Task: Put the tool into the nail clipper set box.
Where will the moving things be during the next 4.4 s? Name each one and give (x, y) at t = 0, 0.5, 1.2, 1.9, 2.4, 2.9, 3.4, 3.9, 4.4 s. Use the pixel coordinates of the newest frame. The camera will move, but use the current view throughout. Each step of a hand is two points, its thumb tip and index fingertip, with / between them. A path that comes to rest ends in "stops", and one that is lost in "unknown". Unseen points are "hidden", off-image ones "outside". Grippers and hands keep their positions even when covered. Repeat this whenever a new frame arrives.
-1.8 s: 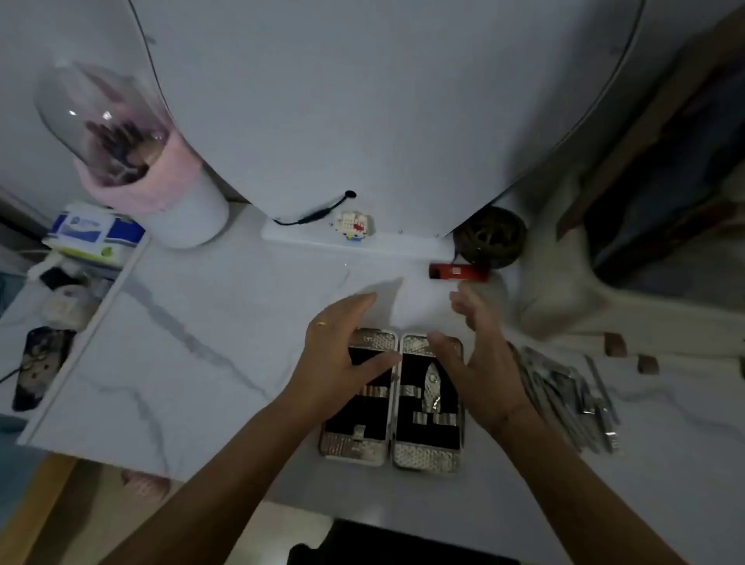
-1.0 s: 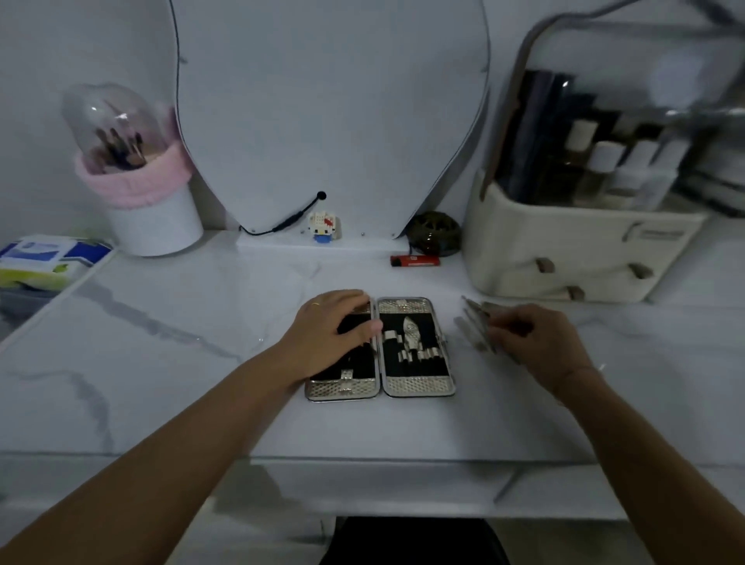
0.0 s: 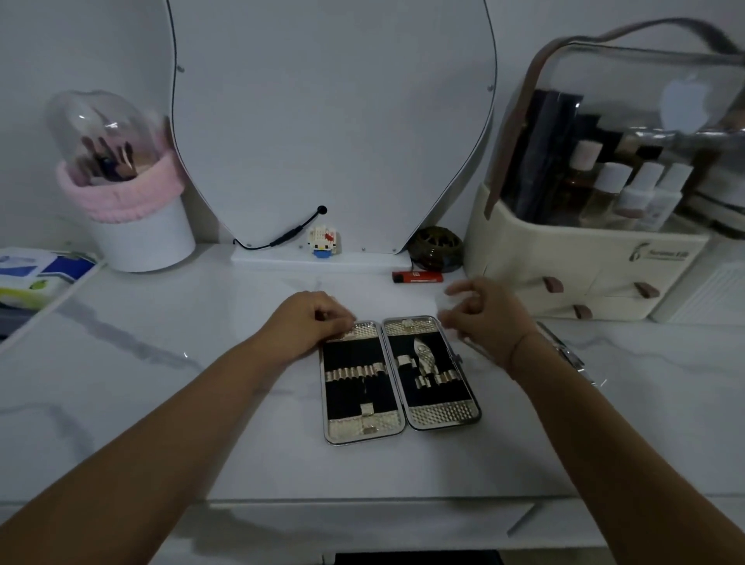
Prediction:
flat gray rectangular file: (455, 323) (403, 331) (406, 368) stops
short thin metal pick: hidden hidden (474, 347) (477, 351) (475, 354) (474, 346) (501, 392) (515, 464) (456, 338)
right hand: (438, 313)/(444, 299) (401, 304)/(402, 292) (457, 301)/(454, 295) (467, 343)/(472, 348) (469, 338)/(469, 346) (464, 337)/(463, 332) (503, 401)/(490, 388) (494, 500)/(497, 465) (461, 318)/(455, 320)

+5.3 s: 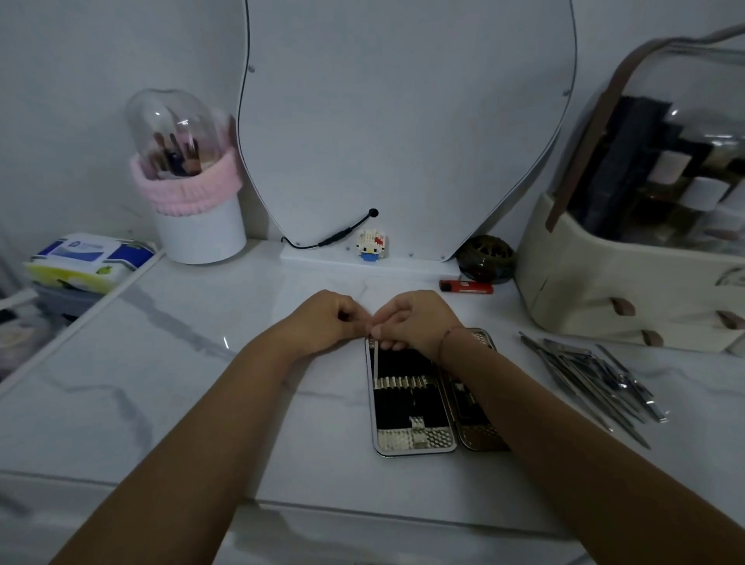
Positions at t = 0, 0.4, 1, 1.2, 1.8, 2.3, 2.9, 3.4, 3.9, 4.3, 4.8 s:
short thin metal pick: (376, 362) (378, 365) (381, 376) (380, 378) (385, 390) (379, 382) stops
long pointed metal nail file: hidden hidden hidden hidden hidden hidden (584, 377) (473, 339) (425, 336) stops
left hand: (376, 327)/(375, 327) (372, 331)/(376, 330) (376, 337)/(384, 334) (376, 337)/(384, 333) (382, 341)/(386, 334) (394, 333)/(386, 334) (394, 331)/(387, 334) (390, 331)/(390, 332) stops
right hand: (373, 333)/(375, 325) (379, 329)/(376, 335) (383, 337)/(374, 341) (379, 338)/(370, 343) (383, 349)/(370, 352) (544, 347)/(549, 343) (547, 334)/(554, 343) (462, 286)/(459, 288) (422, 293)/(420, 293) (423, 291)/(424, 293) (429, 288)/(426, 291)

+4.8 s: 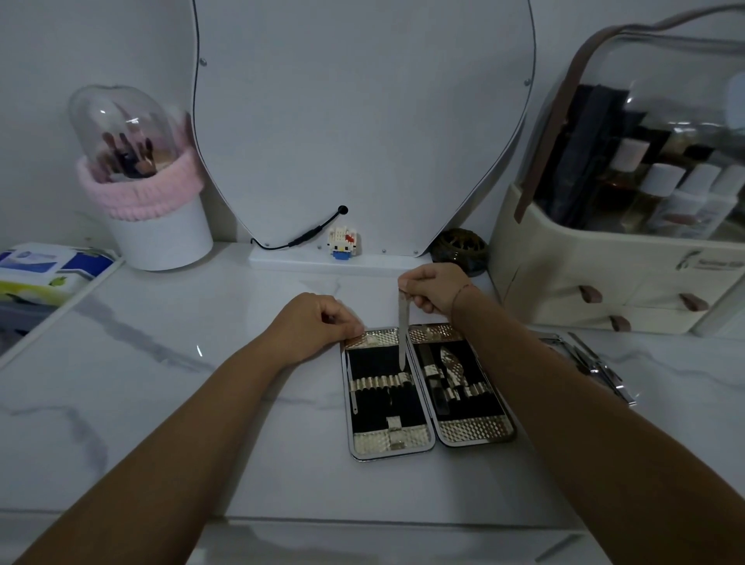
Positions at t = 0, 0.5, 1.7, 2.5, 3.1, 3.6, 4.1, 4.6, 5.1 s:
long pointed metal nail file: (403, 330) (404, 373) (409, 396) stops
slender metal cuticle stick: hidden hidden hidden (518, 342) (513, 321) (443, 352) (444, 381) (447, 396) (449, 398)
metal cuticle nipper: hidden hidden (540, 347) (540, 347) (540, 347) (540, 347) (540, 347) (540, 347) (523, 341)
right hand: (402, 285)/(399, 287) (389, 319)/(388, 320) (516, 348)/(530, 355) (490, 321)/(495, 324) (492, 301)/(497, 304) (434, 320)/(433, 314) (431, 342)/(430, 341) (427, 360)/(429, 351) (515, 349)/(526, 349)

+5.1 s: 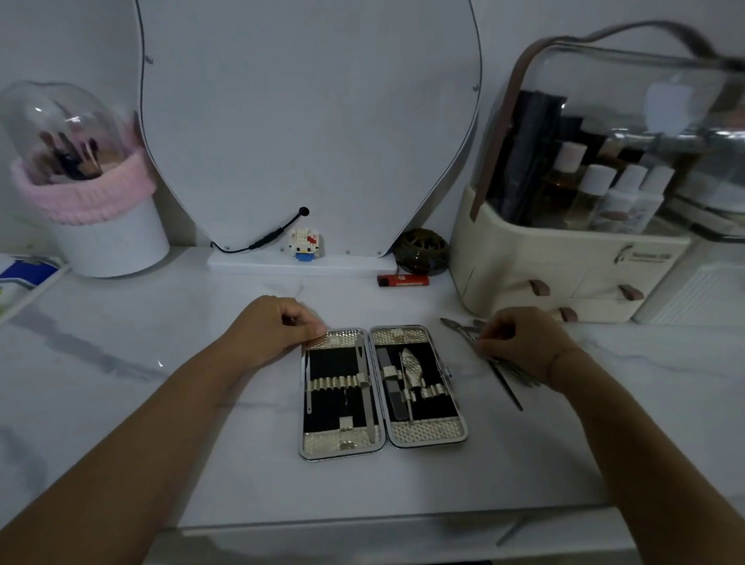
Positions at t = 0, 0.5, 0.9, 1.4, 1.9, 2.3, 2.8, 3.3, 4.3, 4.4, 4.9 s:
metal cuticle nipper: (468, 332) (453, 327) (400, 318) (415, 327) (439, 335) (441, 326) (428, 330) (422, 338) (412, 356) (412, 362) (409, 368)
left hand: (327, 329)/(325, 331) (326, 328)/(327, 329) (371, 281)/(379, 295) (421, 311)/(425, 320) (412, 305)/(415, 313) (423, 358)/(413, 349) (417, 351)/(408, 353) (416, 343)/(410, 345) (412, 334)/(407, 334) (407, 326)/(407, 327) (401, 318)/(401, 321)
right hand: (473, 342)/(483, 342) (454, 330)/(465, 340) (403, 331)/(405, 331) (417, 329)/(418, 328) (445, 298)/(438, 304) (454, 298)/(443, 303) (444, 300)/(436, 306) (430, 308)/(422, 315) (408, 348)/(412, 343) (402, 350)/(411, 349) (398, 357)/(412, 356)

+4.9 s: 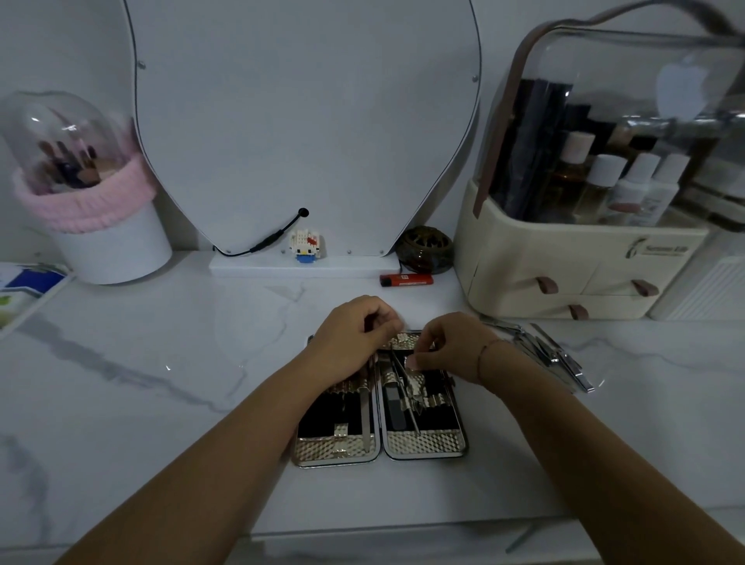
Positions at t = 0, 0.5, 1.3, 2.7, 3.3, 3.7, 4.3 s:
silver nail clipper: hidden hidden hidden (393, 336) (385, 336) (380, 348) (380, 427)
left hand: (403, 320)/(402, 323) (374, 305)/(375, 312) (355, 316)/(360, 324) (378, 336)/(383, 336) (367, 331)/(365, 352) (341, 346)/(344, 366) (324, 481)/(330, 360)
right hand: (400, 359)/(414, 358) (412, 353)/(413, 357) (408, 360)/(408, 365) (403, 340)/(404, 329) (386, 329)/(392, 331) (397, 343)/(391, 344) (411, 406)/(403, 413)

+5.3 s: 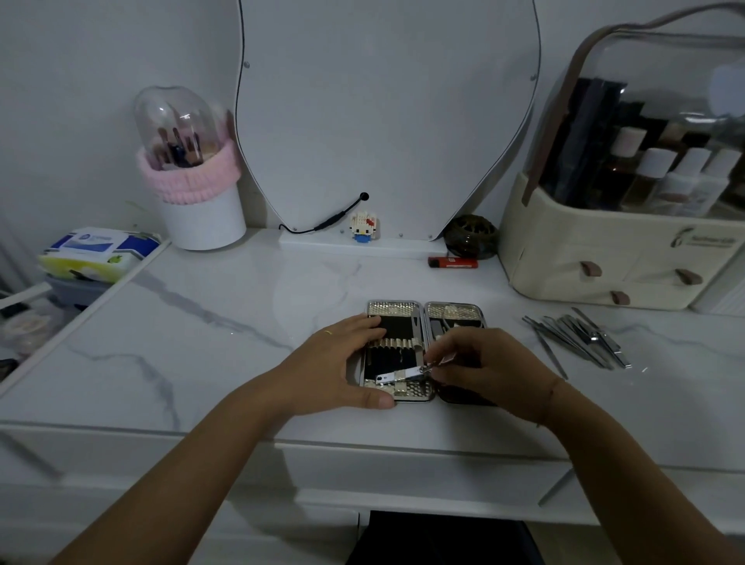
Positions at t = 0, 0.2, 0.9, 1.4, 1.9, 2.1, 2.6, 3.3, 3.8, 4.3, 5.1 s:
slim flat metal cuticle pusher: hidden hidden hidden hidden (545, 326) (542, 318) (403, 312) (400, 339) stops
left hand: (393, 401)/(388, 323) (397, 404)/(388, 324) (399, 404)/(388, 325) (398, 393)/(397, 316) (406, 334)/(390, 298) (402, 328)/(390, 296) (363, 305)/(381, 306) (370, 305)/(381, 304) (373, 313)/(377, 295) stops
right hand: (431, 368)/(425, 362) (429, 357)/(423, 361) (397, 369)/(391, 367) (497, 328)/(493, 322) (530, 321)/(535, 324) (534, 312)/(537, 317) (403, 285)/(398, 282) (393, 302)/(396, 306) (433, 292)/(427, 291) (392, 310)/(413, 318) (391, 312)/(401, 327)

